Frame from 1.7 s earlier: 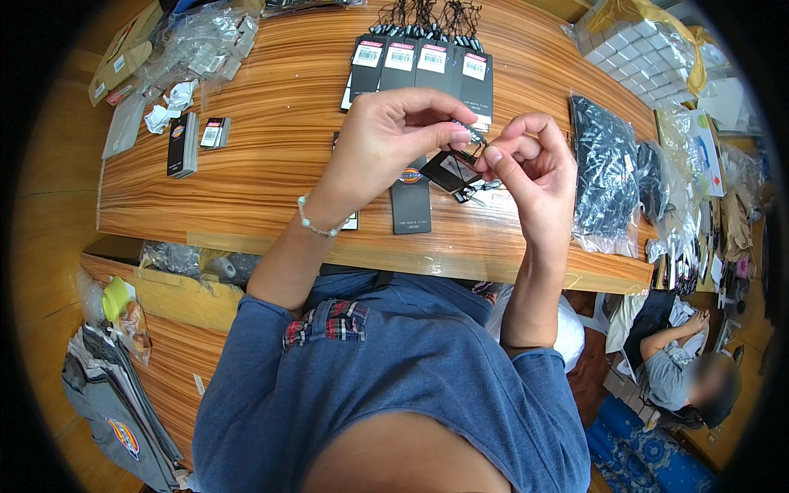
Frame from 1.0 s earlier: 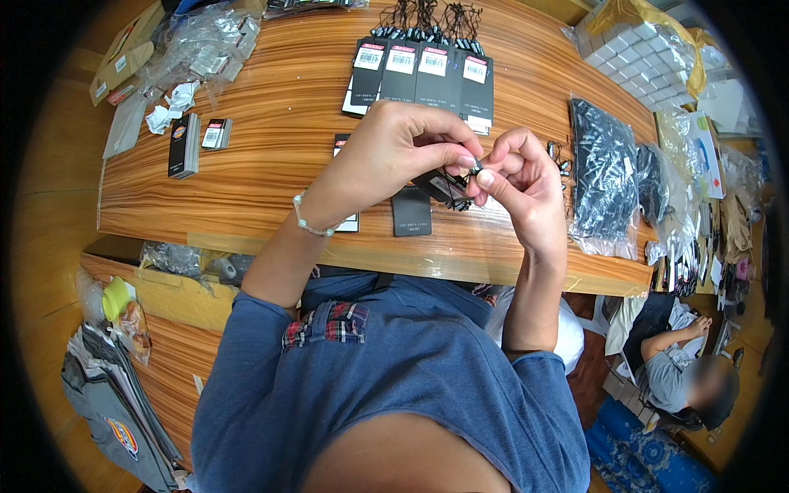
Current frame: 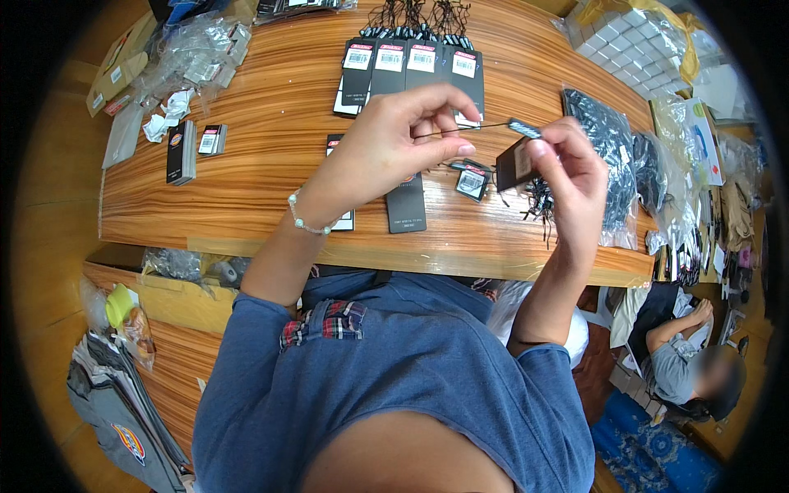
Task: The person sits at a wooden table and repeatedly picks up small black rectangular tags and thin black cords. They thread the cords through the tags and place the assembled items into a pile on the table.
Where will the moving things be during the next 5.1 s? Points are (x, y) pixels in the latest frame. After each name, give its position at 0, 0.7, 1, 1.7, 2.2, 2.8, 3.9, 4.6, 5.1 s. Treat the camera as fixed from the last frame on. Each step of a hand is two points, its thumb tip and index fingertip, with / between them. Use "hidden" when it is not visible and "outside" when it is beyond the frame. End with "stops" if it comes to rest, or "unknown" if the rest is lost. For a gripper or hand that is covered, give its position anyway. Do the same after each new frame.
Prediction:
black hang tag set with cord: (518, 164) (560, 211) (587, 238) (606, 245) (617, 258) (548, 195) (465, 85) (477, 80) (477, 80)
left hand: (464, 148)/(469, 129) (475, 97)/(462, 118) (501, 117)/(490, 134) (484, 81)/(492, 113) (553, 164)/(549, 145) (517, 21)/(512, 40) outside outside (455, 186)/(460, 167)
right hand: (528, 146)/(534, 143) (584, 151)/(580, 150) (594, 172)/(593, 170) (629, 179)/(622, 176) (653, 189)/(646, 183) (536, 152)/(534, 129) (470, 63)/(472, 52) (473, 100)/(503, 79) (484, 184)/(490, 167)

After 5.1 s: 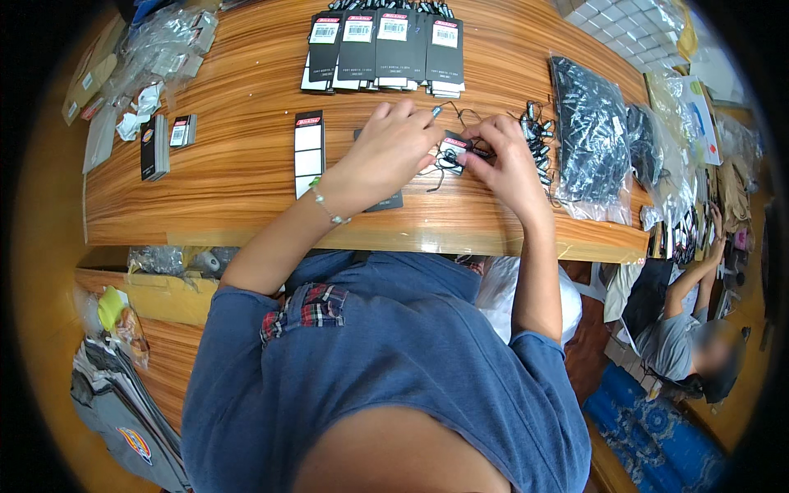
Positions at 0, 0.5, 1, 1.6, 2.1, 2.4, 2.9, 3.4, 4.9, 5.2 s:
black cord with plastic seal: (435, 112) (432, 110) (446, 88) (468, 70) (468, 75) (506, 132) (513, 134) (513, 138) (494, 178) (485, 176)
small barcode tag: hidden hidden hidden hidden (454, 173) (454, 173) (454, 173) (454, 173) (453, 145) (395, 137)
black cord with plastic seal: (451, 158) (451, 158) (451, 158) (478, 139) (470, 143) (482, 141) (503, 137) (503, 137) hidden hidden
left hand: (432, 159)/(437, 139) (436, 115)/(426, 107) (450, 100)/(438, 88) (474, 83)/(465, 70) (472, 87)/(464, 74) (508, 143)/(508, 121) (479, 120)/(482, 109) (491, 118)/(491, 110) (458, 135)/(461, 120) (400, 125)/(393, 115)
right hand: (464, 156)/(470, 137) (524, 147)/(530, 143) (488, 154)/(483, 141) (484, 156)/(489, 136) (493, 149)/(496, 146) (508, 142)/(515, 109) (560, 156)/(545, 143) (553, 185)/(555, 164) (490, 137)/(485, 125) (479, 144)/(474, 131)

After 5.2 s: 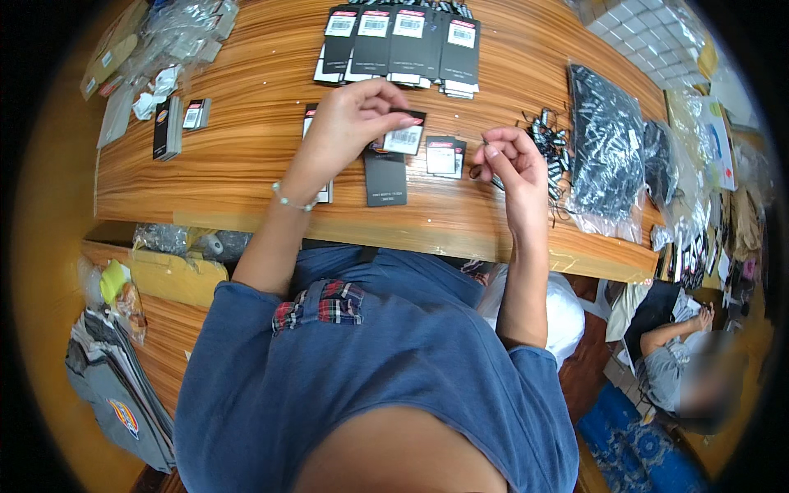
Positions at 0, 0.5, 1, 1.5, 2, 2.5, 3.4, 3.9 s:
black cord with plastic seal: (494, 180) hidden hidden hidden (490, 185) (499, 175) (494, 146) (510, 136)
small barcode tag: (403, 133) (377, 144) (435, 153) (454, 158) (475, 151) (473, 147) (469, 145) (481, 150)
black logo tag: (386, 173) (386, 173) (386, 173) (394, 147) (464, 152) (461, 156) (461, 157) (472, 164)
left hand: (410, 121)/(403, 111) (381, 136)/(371, 120) (377, 152)/(359, 117) (385, 129)/(381, 115) (462, 146)/(468, 109) (461, 141)/(470, 112) (462, 134)/(456, 118) (474, 145)/(471, 129)
right hand: (489, 146)/(485, 133) (445, 154)/(432, 151) (441, 150)/(447, 156) (462, 156)/(469, 162) (485, 148)/(490, 153) (513, 147)/(512, 144) (490, 145)/(497, 140) (496, 144)/(503, 146)

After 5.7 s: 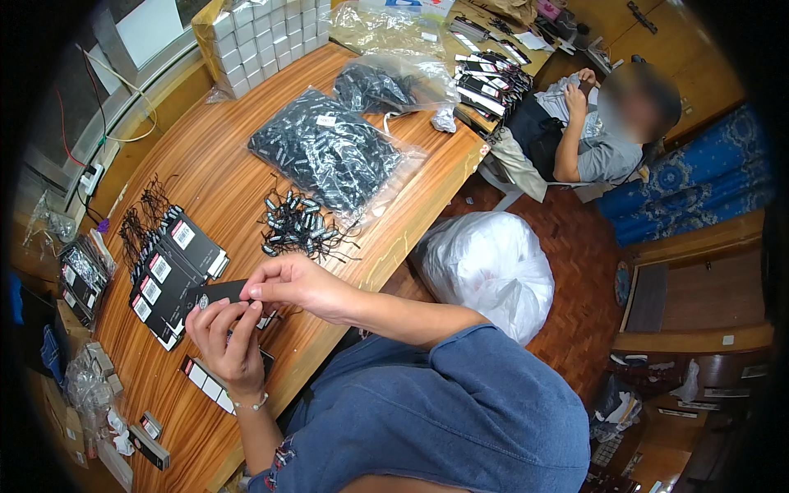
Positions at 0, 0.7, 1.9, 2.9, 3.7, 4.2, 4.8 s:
black cord with plastic seal: hidden hidden hidden (224, 293) (222, 288) (227, 277) (238, 314)
black logo tag: (222, 295) (238, 299) (244, 319) (245, 324) (248, 322) (222, 323) (237, 331)
long white label tag: (210, 385) (210, 385) (210, 385) (219, 310) (183, 319) (215, 302) (253, 357)
left hand: (254, 318)/(255, 306) (261, 318)/(266, 307) (194, 368)/(170, 353) (224, 315)/(211, 302) (226, 321)/(220, 305) (215, 318)/(211, 305) (216, 312)/(214, 307)
right hand: (252, 289)/(244, 292) (256, 275)/(258, 284) (266, 290)/(262, 271) (227, 301)/(216, 277) (224, 278)/(216, 277) (232, 213)/(224, 219) (207, 247)/(201, 259)

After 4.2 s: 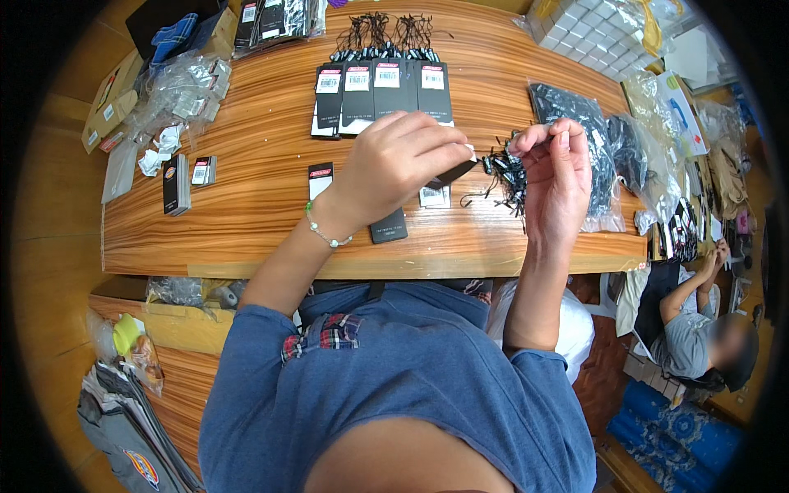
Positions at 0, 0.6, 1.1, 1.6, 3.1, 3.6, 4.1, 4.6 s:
black cord with plastic seal: (505, 155) (478, 184) (463, 176) (441, 158) (459, 154) (457, 167) (457, 168) (493, 107)
small barcode tag: hidden (464, 155) (454, 177) hidden hidden hidden hidden (454, 167)
black logo tag: (450, 174) (448, 191) (442, 187) (460, 164) (438, 190) (434, 190) (431, 202) (444, 176)
long white label tag: (466, 155) (434, 223) hidden hidden hidden hidden hidden (436, 191)
left hand: (447, 164)/(463, 153) (449, 161)/(452, 156) (454, 173)/(452, 160) (449, 160)/(448, 148) (450, 145)/(456, 137) (451, 158)/(456, 153) (451, 156)/(457, 146) (447, 170)/(445, 133)
right hand: (563, 132)/(550, 126) (529, 124)/(512, 123) (549, 127)/(536, 124) (556, 136)/(547, 127) (469, 166)/(482, 142) (463, 171)/(484, 152) (460, 163)/(443, 146) (494, 115)/(472, 112)

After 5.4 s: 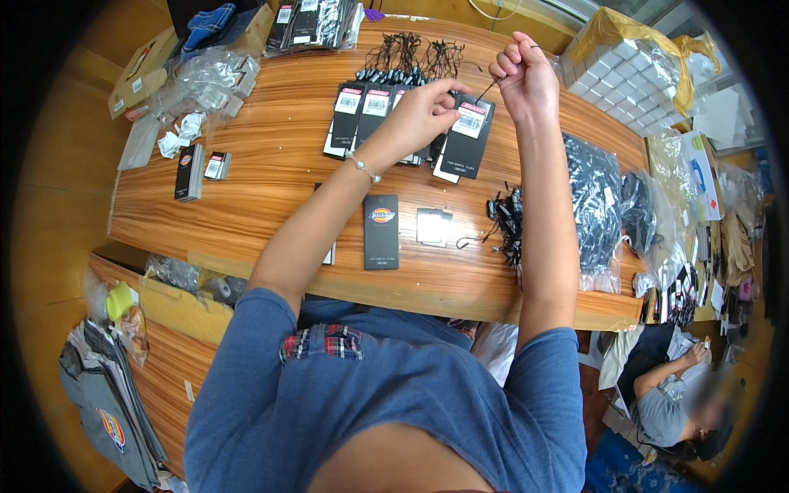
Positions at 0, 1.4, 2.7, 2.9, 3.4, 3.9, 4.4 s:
black cord with plastic seal: (491, 86) (439, 84) (450, 92) hidden hidden hidden hidden
small barcode tag: (470, 120) (450, 107) stops
black logo tag: (466, 138) (451, 128) stops
black logo tag: (381, 232) (381, 232) (379, 244) (395, 246) (427, 255) (467, 276) (502, 250)
small barcode tag: (432, 227) (432, 227) (429, 245) (404, 243) (428, 249) (468, 276) (513, 250)
black cord with plastic seal: hidden hidden hidden hidden (530, 252) (568, 250) (539, 233)
left hand: (457, 116)/(469, 97) (461, 165)/(472, 129) (379, 221)/(388, 202) (387, 230)/(392, 208) (419, 244)/(426, 229) (461, 268)/(471, 263) (515, 241)/(523, 239)
right hand: (526, 40)/(514, 35) (437, 41)/(434, 42) (431, 238)/(439, 228) (408, 240)/(419, 225) (537, 259)/(540, 257) (559, 251)/(570, 246) (547, 239)/(543, 226)

